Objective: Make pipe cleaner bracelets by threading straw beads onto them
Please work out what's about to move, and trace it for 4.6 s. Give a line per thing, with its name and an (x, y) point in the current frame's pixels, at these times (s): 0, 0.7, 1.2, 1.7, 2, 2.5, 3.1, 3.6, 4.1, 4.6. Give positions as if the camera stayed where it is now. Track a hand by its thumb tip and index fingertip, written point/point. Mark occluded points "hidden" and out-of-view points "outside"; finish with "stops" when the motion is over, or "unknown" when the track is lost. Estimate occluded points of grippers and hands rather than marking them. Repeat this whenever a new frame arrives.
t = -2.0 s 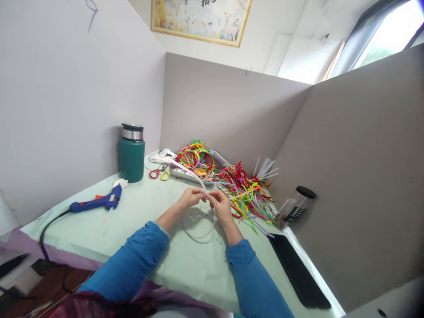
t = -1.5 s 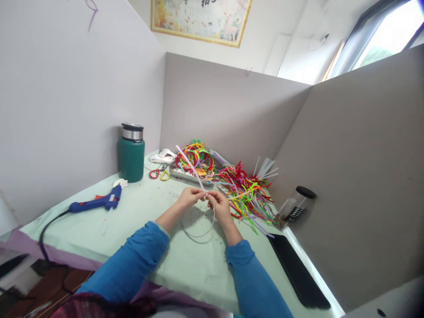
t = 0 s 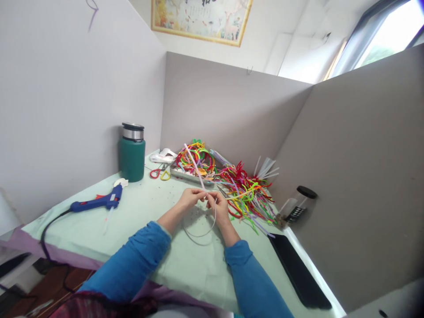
pale pink pipe cleaner: (196, 167) (194, 168) (203, 163) (192, 166) (202, 164) (199, 179) (205, 181) (216, 185) (220, 183) (232, 196)
left hand: (208, 193)/(205, 199) (208, 191)/(205, 196) (207, 195)/(208, 190) (207, 194)/(208, 193) (207, 193)/(208, 192) (207, 193)/(210, 192) (207, 191)/(209, 191) (211, 192)/(212, 193) (212, 192)/(211, 192) (207, 189)/(206, 190)

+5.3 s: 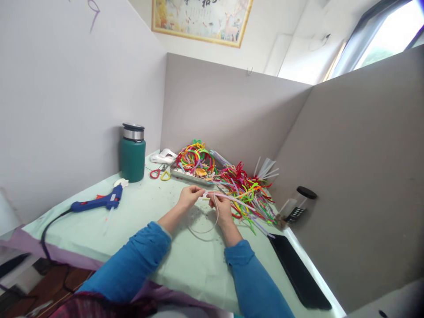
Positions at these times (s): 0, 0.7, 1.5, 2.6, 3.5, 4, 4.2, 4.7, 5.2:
pale pink pipe cleaner: (237, 201) (229, 176) (215, 169) (203, 173) (217, 170) (219, 170) (227, 176) (222, 170) (209, 182)
left hand: (206, 190)/(204, 195) (210, 202)/(208, 206) (208, 197)/(205, 203) (205, 194)/(203, 199) (206, 197)/(204, 199) (207, 196)/(208, 192) (206, 197)/(210, 191) (204, 197)/(210, 193) (206, 196)/(211, 197)

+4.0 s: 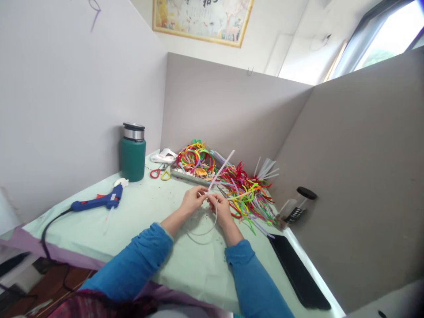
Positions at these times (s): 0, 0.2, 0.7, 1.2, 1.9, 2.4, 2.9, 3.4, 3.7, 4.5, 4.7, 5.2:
pale pink pipe cleaner: (220, 170) (228, 176) (223, 170) (209, 182) (219, 184) (222, 184) (223, 185) (224, 186) (241, 197) (229, 178) (223, 177) (236, 196)
left hand: (207, 196)/(208, 192) (206, 197)/(210, 191) (204, 197)/(210, 193) (206, 196)/(211, 196) (211, 194)/(211, 195) (212, 192)/(210, 193) (212, 191)/(210, 192) (211, 190)/(208, 195) (210, 191)/(205, 197) (212, 200)/(203, 204) stops

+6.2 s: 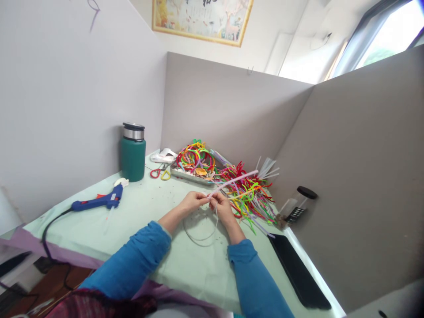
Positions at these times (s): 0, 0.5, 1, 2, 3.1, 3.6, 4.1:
pale pink pipe cleaner: (232, 181) (205, 174) (203, 180) (201, 180) (216, 185) (237, 189) (237, 193)
left hand: (211, 200)/(209, 203) (209, 194)/(203, 204) (208, 196)/(205, 203) (206, 196)/(205, 196) (214, 196)/(213, 195) (211, 191)/(207, 192) (212, 192)/(208, 195)
right hand: (209, 198)/(208, 198) (208, 197)/(207, 198) (207, 197)/(207, 199) (209, 197)/(208, 199) (214, 191)/(211, 196) (214, 193)/(213, 194) (212, 194)/(210, 196)

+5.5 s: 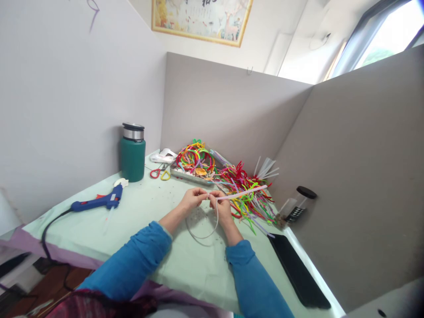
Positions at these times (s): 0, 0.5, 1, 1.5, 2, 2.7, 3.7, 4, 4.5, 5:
pale pink pipe cleaner: (240, 193) (241, 194) (241, 194) (233, 183) (208, 198) (209, 206) (206, 203) (205, 201) (208, 201) (208, 198)
left hand: (211, 195)/(206, 197) (211, 194)/(207, 196) (212, 195)/(208, 197) (210, 195)/(205, 196) (205, 199)/(205, 201) (205, 202)/(205, 204) (203, 204)/(204, 206) (202, 205)/(205, 206) (205, 200)/(206, 201) (207, 195)/(204, 197)
right hand: (210, 195)/(210, 197) (210, 195)/(209, 197) (212, 193)/(210, 197) (210, 194)/(207, 198) (209, 198)/(206, 198) (212, 198)/(209, 202) (208, 204)/(205, 207) (208, 203)/(206, 206) (212, 197)/(209, 199) (214, 192)/(209, 197)

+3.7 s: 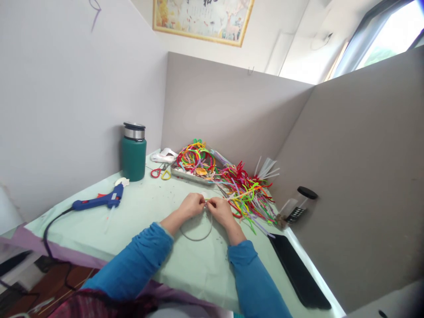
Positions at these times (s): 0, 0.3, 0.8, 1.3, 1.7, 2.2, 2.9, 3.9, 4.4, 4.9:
pale pink pipe cleaner: (206, 202) (206, 201) (209, 201) (208, 198) (223, 192) (231, 195) (226, 186) (226, 180) (216, 181) (190, 174)
thin white hoop: (196, 221) (196, 221) (198, 219) (200, 217) (200, 213) (202, 213) (200, 216) stops
left hand: (203, 204)/(205, 206) (203, 204)/(205, 206) (205, 200)/(207, 201) (208, 195)/(205, 197) (207, 191)/(204, 191) (208, 191)/(204, 193) (208, 193)/(203, 197) (210, 196)/(205, 201) stops
right hand: (208, 203)/(206, 207) (208, 203)/(206, 206) (213, 196)/(209, 199) (215, 192)/(209, 197) (211, 192)/(206, 197) (210, 193)/(207, 194) (208, 194)/(207, 199) (207, 197)/(207, 196) stops

